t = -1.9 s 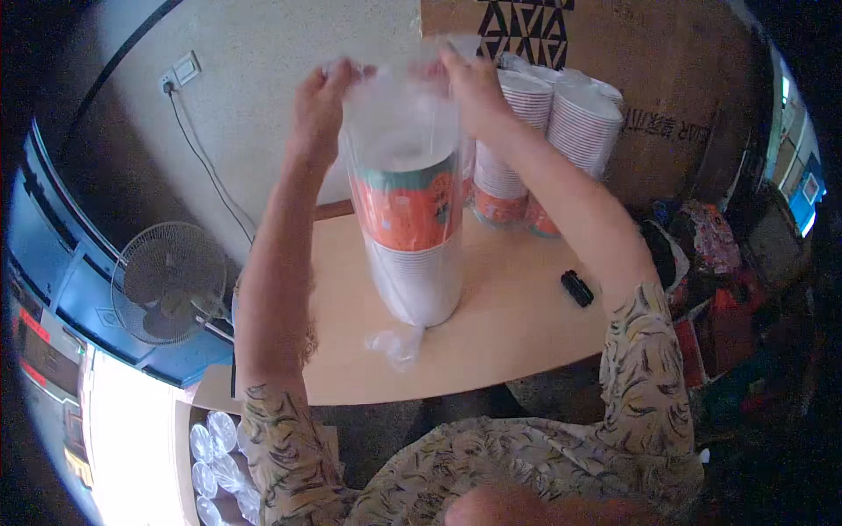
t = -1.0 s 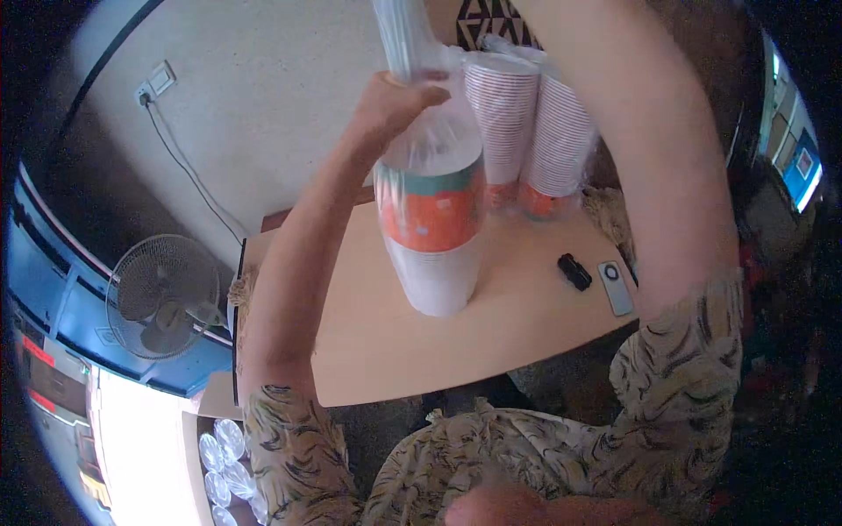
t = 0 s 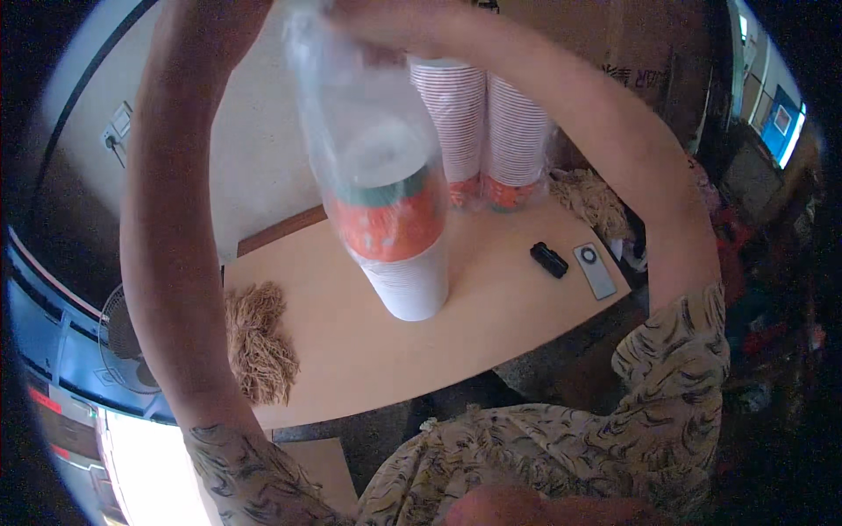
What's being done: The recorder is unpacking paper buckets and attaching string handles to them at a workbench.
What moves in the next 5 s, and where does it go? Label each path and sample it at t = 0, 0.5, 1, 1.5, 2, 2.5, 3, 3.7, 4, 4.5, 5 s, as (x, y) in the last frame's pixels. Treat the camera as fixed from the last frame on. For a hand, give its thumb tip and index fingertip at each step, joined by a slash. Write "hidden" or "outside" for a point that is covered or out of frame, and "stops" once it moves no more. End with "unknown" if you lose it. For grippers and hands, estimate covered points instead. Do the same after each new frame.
clear plastic sleeve: (349, 99) (339, 97) (408, 20) (393, 32) (376, 53) (376, 53) hidden hidden hidden hidden hidden
stack of orange paper buckets: (397, 239) (397, 239) (397, 239) (397, 239) (406, 237) (410, 256) (441, 267) (444, 265) (449, 262) stops
single orange paper bucket: hidden hidden hidden hidden hidden hidden hidden (480, 333) (488, 325) (496, 327) (517, 383)
left hand: outside (302, 42)/(302, 49) (326, 153)/(333, 137) (349, 311)/(352, 309) (403, 305)/(364, 263) (416, 304)/(373, 284) (439, 282)/(415, 274) (448, 350)/(439, 350) (455, 343)/(449, 342) (465, 350)/(459, 346) (483, 398)/(471, 360)
right hand: (292, 9)/outside (311, 47)/(340, 19) outside (419, 47)/(423, 41) (443, 237)/(423, 230) (466, 284)/(455, 269) (488, 267)/(476, 275) (514, 317)/(520, 312) (518, 310)/(525, 306) (530, 314)/(537, 309) (549, 349)/(562, 349)

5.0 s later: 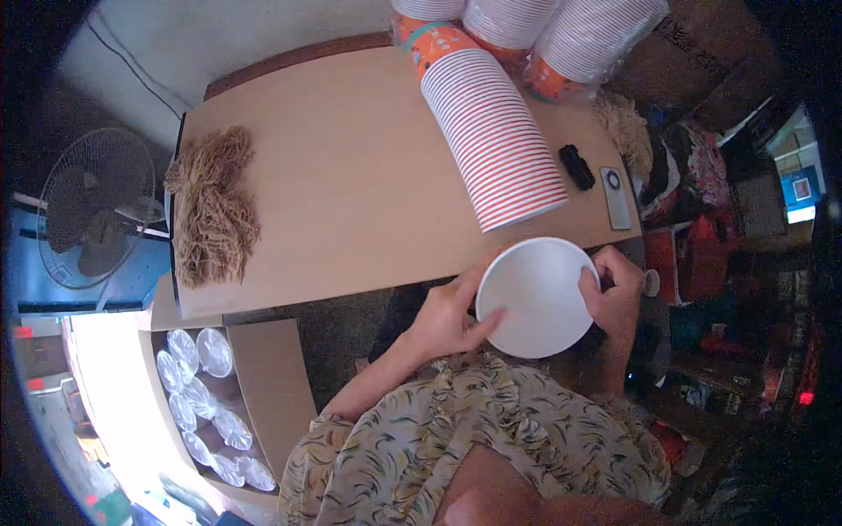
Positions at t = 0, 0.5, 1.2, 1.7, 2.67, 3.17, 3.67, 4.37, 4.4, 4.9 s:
single orange paper bucket: (537, 297) (371, 228) (365, 210) (400, 220) (393, 205) (386, 221) (383, 234) stops
left hand: (500, 308)/(495, 257) (323, 245)/(329, 236) (358, 266)/(354, 241) (348, 244)/(354, 231) (341, 234)/(347, 215) (348, 229)/(355, 217) (357, 239)/(360, 231) (367, 248)/(370, 236) stops
right hand: (584, 269)/(599, 273) (687, 474)/(610, 480) (626, 380)/(568, 340) (597, 355)/(561, 285) (407, 217)/(428, 161) (398, 227)/(415, 178) (398, 240)/(389, 202) (395, 251)/(376, 227) stops

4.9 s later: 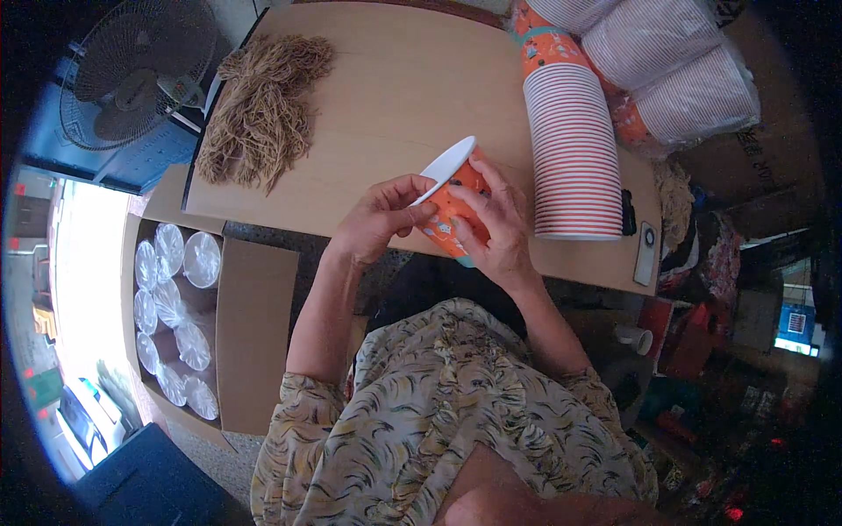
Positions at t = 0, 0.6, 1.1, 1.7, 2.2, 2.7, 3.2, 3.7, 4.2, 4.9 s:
single orange paper bucket: (455, 201) (450, 182) (460, 208) (448, 208) (450, 209) (448, 211) (461, 197) (450, 136) (443, 135) (443, 135)
left hand: (435, 208)/(440, 197) (442, 224)/(451, 217) (409, 214)/(410, 195) (441, 170)/(448, 159) (443, 167)/(445, 163) (442, 168)/(446, 158) (389, 177)/(391, 182) (305, 197)/(303, 191) (304, 153)/(299, 151) (433, 254)/(435, 238)
right hand: (460, 221)/(456, 188) (471, 227)/(508, 170) (453, 255)/(493, 183) (446, 260)/(482, 182) (447, 263)/(484, 187) (445, 266)/(478, 191) (460, 240)/(504, 205) (451, 196)/(482, 173) (466, 242)/(476, 220) (468, 265)/(468, 270)

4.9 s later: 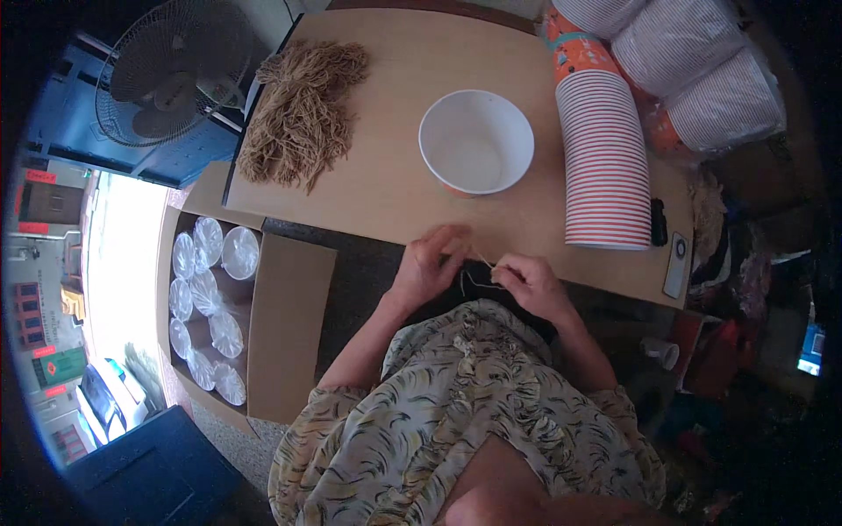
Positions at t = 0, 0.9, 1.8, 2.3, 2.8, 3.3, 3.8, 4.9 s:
single orange paper bucket: (476, 142) (476, 142) (476, 142) (476, 142) (470, 167) (476, 191) (479, 192) (466, 165)
piece of twine: (484, 267) (498, 273) (502, 273) (506, 274) (502, 265) (493, 267) (493, 267) (513, 219)
left hand: (465, 258)/(468, 242) (484, 278)/(489, 259) (486, 254)/(488, 253) (485, 259)/(486, 258) (441, 227)/(451, 218) (450, 256)/(463, 241) (450, 259)/(465, 240) (470, 224)/(484, 215)
right hand: (497, 270)/(498, 275) (521, 262)/(513, 274) (513, 252)/(513, 253) (512, 241)/(511, 242) (507, 210)/(507, 211) (492, 232)/(490, 231) (492, 234)/(492, 231) (525, 220)/(520, 215)

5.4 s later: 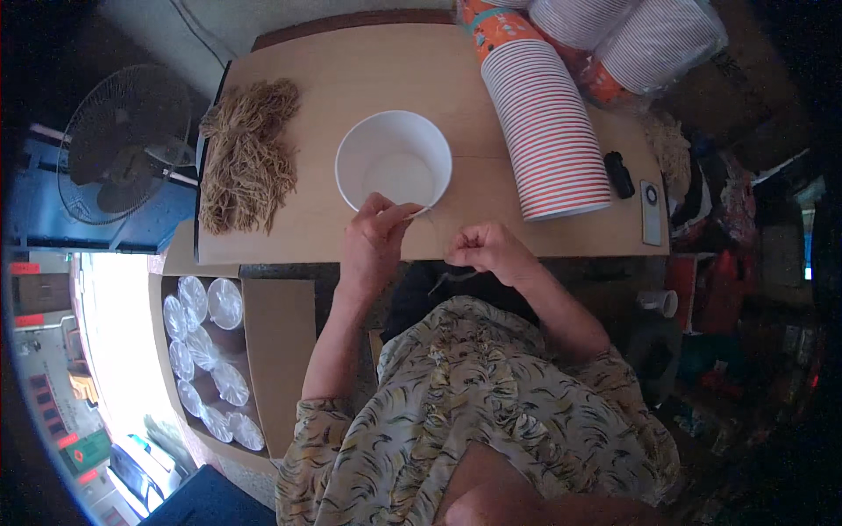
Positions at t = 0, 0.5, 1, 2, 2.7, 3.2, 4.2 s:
piece of twine: (445, 250) (459, 219) (467, 211) (465, 199) (453, 212) (451, 197) (458, 215)
left hand: (409, 221)/(418, 207) (451, 214)/(459, 207) (456, 201)/(451, 225) (450, 219)/(457, 216) (445, 213)/(444, 201) (430, 203)/(436, 203) (449, 213)/(448, 210)
right hand: (449, 256)/(453, 257) (464, 245)/(462, 244) (481, 215)/(478, 208) (476, 198)/(471, 201) (459, 203)/(461, 206) (469, 194)/(461, 192) (465, 216)/(464, 217)

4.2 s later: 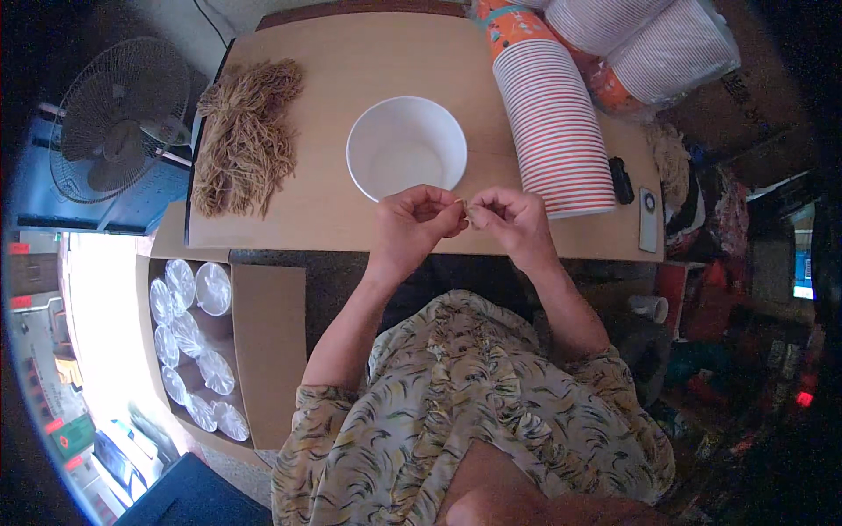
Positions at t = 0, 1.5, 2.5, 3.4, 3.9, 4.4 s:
single orange paper bucket: (407, 151) (407, 151) (407, 151) (415, 165) (416, 164) (394, 126)
piece of twine: (466, 209) (464, 219) (469, 210) (483, 229) (497, 210) (499, 145)
left hand: (457, 206)/(456, 203) (453, 216)/(453, 211) (453, 215)/(459, 207) (458, 229)/(460, 222) (436, 228)/(432, 211) (443, 192)/(441, 175)
right hand: (474, 210)/(471, 212) (467, 217)/(464, 212) (478, 203)/(473, 205) (496, 235)/(500, 236) (562, 211)/(559, 209) (539, 195)/(529, 183)

